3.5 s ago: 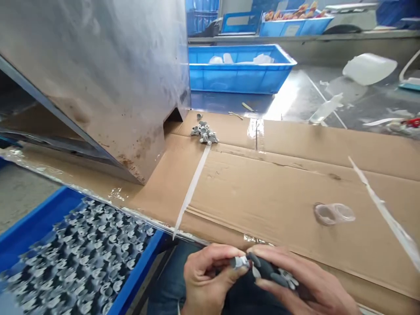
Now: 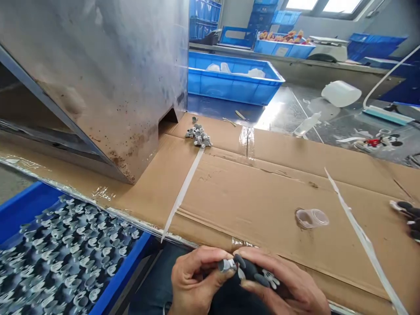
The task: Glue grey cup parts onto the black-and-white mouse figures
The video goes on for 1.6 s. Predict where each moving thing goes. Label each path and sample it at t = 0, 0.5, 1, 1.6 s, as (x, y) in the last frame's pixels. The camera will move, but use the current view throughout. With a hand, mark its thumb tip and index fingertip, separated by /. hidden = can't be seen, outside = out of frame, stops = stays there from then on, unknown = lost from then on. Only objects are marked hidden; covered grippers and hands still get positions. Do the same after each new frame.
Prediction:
grey cup part: (226, 265) (219, 274) outside outside
black-and-white mouse figure: (253, 272) (251, 281) outside outside
left hand: (236, 269)/(230, 259) (232, 281)/(224, 266) outside outside
right hand: (241, 278)/(239, 255) (233, 286)/(236, 263) unknown

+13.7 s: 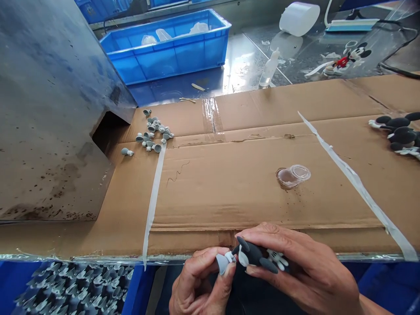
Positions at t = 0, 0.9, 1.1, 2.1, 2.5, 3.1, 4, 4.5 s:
black-and-white mouse figure: (257, 255) (255, 263) (255, 264) (256, 268) (256, 267) (256, 269) (254, 269) (256, 265)
right hand: (251, 263)/(242, 244) (252, 269)/(241, 248) (250, 266)/(240, 253) (253, 266)/(239, 254) (253, 265)/(240, 251) (252, 265)/(238, 254) (249, 270)/(239, 256) (250, 264)/(240, 252)

